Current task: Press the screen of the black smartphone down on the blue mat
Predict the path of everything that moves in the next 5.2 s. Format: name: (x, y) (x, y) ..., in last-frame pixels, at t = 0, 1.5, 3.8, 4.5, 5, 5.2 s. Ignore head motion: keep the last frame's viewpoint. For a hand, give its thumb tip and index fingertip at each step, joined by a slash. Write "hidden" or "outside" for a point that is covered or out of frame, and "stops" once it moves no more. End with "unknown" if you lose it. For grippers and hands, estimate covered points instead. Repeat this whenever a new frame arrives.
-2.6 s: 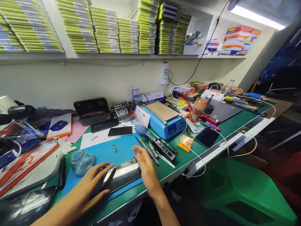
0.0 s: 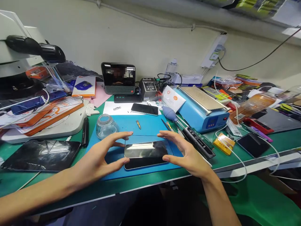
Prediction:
clear glass screen protector: (146, 148) (147, 153) (146, 155) stops
left hand: (126, 154)/(130, 136) (130, 165)/(131, 136) (125, 170)/(134, 153) (128, 165)/(130, 138) (127, 169)/(133, 134) (125, 158)/(133, 140)
right hand: (162, 157)/(161, 133) (163, 161)/(159, 140) (163, 164)/(157, 138) (144, 170)/(142, 152) (152, 166)/(147, 153) (130, 169)/(126, 160)

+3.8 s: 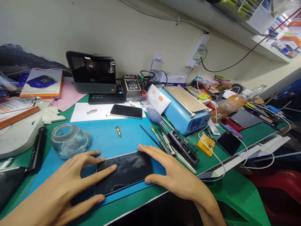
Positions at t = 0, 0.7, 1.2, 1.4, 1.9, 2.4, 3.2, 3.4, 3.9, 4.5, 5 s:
clear glass screen protector: (124, 171) (119, 178) (119, 178) (119, 178) (119, 178) (119, 178) (119, 178) (123, 175) (124, 176) (124, 171) (121, 172)
left hand: (97, 193)/(110, 169) (100, 187)/(103, 152) (98, 195)/(105, 148) (93, 183)/(106, 155) (93, 174)/(107, 163) (95, 174)/(107, 161) (101, 197)/(110, 170) (103, 186)/(111, 167) (104, 191)/(110, 163) (103, 187)/(108, 158) (100, 195)/(103, 157)
right hand: (145, 179)/(138, 146) (118, 197)/(118, 171) (129, 189)/(121, 174) (98, 200)/(94, 187) (104, 197)/(98, 184) (104, 195)/(99, 186) (116, 182)/(113, 174) (136, 182)/(138, 146) (143, 186)/(136, 151) (142, 179)/(141, 146) (141, 176)/(140, 146)

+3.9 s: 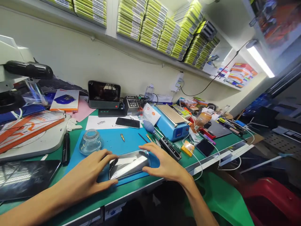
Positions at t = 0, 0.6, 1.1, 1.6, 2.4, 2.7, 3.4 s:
left hand: (115, 177)/(119, 157) (113, 175)/(118, 153) (113, 177)/(115, 152) (112, 178)/(116, 150) (111, 176)/(116, 153) (111, 174)/(116, 153) (105, 176)/(111, 154)
right hand: (142, 170)/(138, 147) (142, 167)/(140, 146) (141, 166)/(140, 146) (141, 164)/(141, 144) (141, 171)/(139, 147) stops

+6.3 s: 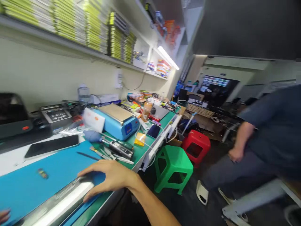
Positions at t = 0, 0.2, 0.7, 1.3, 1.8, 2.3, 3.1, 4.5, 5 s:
clear glass screen protector: (59, 205) (53, 204) (59, 199) (57, 195) (57, 197) (56, 199) (54, 205) stops
right hand: (79, 201)/(75, 175) (77, 200)/(74, 170) (79, 191)/(75, 168) (79, 192)/(73, 169) (78, 194)/(75, 168) (80, 193)/(75, 167) (78, 196)/(75, 169) (132, 140)/(139, 122) (133, 145)/(136, 129)

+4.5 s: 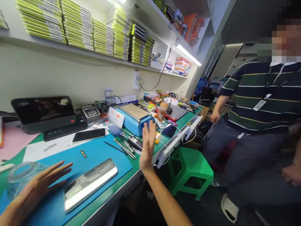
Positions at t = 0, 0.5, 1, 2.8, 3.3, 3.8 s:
right hand: (148, 138)/(155, 123) (149, 144)/(152, 129) (105, 176)/(99, 166) (123, 169)/(115, 165) (119, 151)/(112, 153) (118, 153)/(111, 153)

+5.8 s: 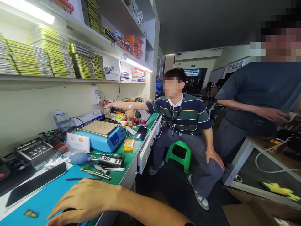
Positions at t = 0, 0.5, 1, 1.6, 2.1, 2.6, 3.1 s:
right hand: outside/(49, 223) outside/(47, 225) outside/(55, 202) (59, 222)/(55, 193) outside/(46, 207) outside/(45, 210) outside/(50, 203)

